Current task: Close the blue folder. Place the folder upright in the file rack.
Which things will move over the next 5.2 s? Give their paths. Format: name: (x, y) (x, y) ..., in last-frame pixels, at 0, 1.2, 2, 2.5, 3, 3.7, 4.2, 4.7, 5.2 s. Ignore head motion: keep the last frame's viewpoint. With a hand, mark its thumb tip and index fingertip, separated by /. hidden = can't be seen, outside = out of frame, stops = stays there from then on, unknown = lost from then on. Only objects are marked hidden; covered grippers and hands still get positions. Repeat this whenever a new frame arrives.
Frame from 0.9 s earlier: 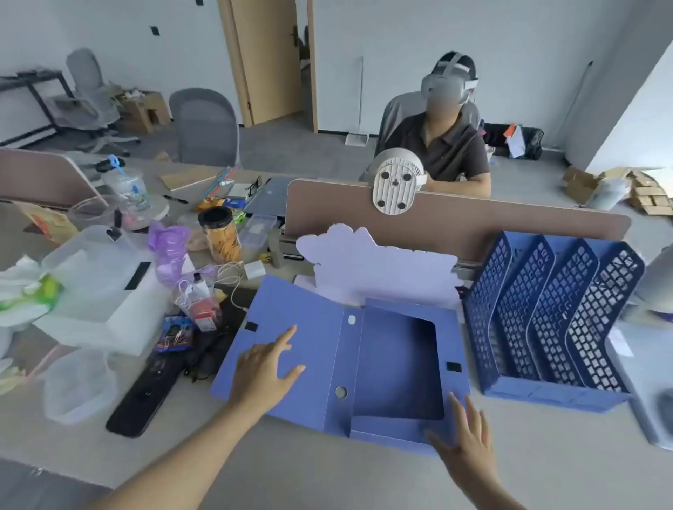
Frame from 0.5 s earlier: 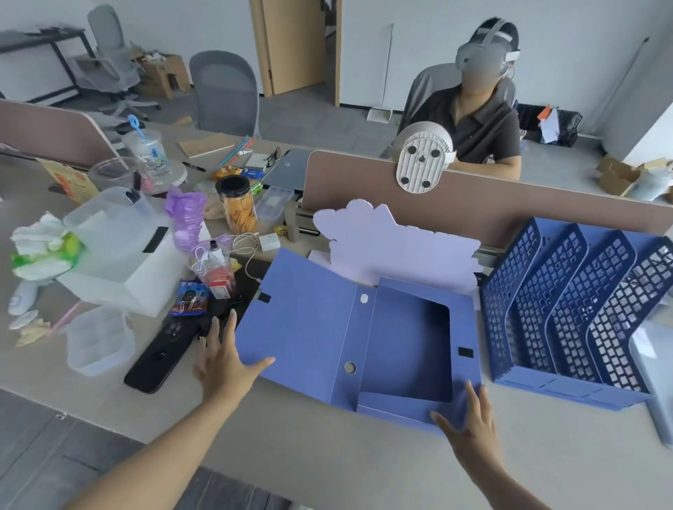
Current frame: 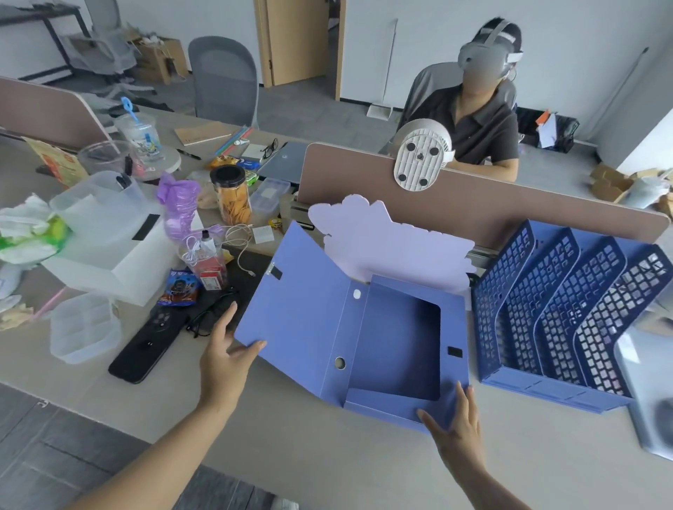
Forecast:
blue box folder: (355, 334) (414, 344) (413, 354) (413, 353) (412, 353) (410, 352) (426, 321) (581, 301) (650, 317)
left hand: (262, 344)/(236, 305) (405, 364)/(388, 325) (394, 373)/(354, 327) (397, 375)/(361, 322) (402, 379)/(376, 307) (387, 364)/(361, 315) (391, 345)/(370, 281) (511, 312)/(511, 231) (660, 305)/(614, 233)
right hand: (419, 412)/(458, 383) (458, 399)/(471, 364) (450, 420)/(460, 388) (443, 413)/(465, 379) (439, 396)/(466, 352) (439, 384)/(461, 361) (467, 368)/(499, 331) outside outside

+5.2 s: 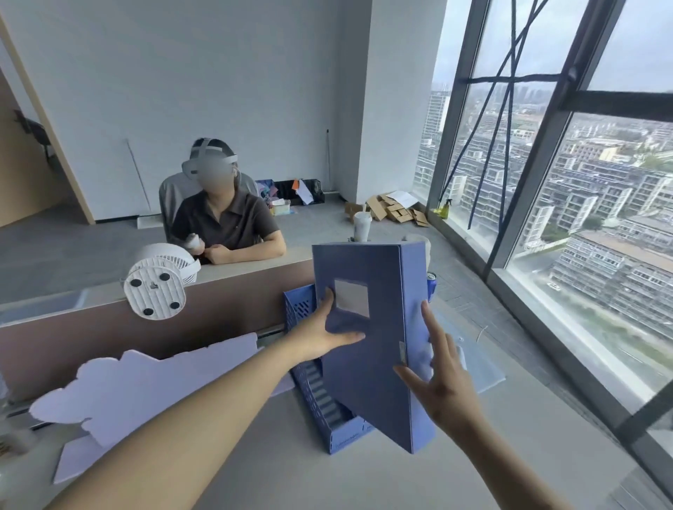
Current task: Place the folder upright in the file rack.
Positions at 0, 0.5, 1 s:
blue box folder: (373, 339) (340, 314) (332, 312)
left hand: (368, 332)/(329, 285) (348, 315)/(305, 257) (335, 343)/(303, 280)
right hand: (396, 361)/(423, 305) (351, 343)/(380, 292) (331, 373)/(364, 327)

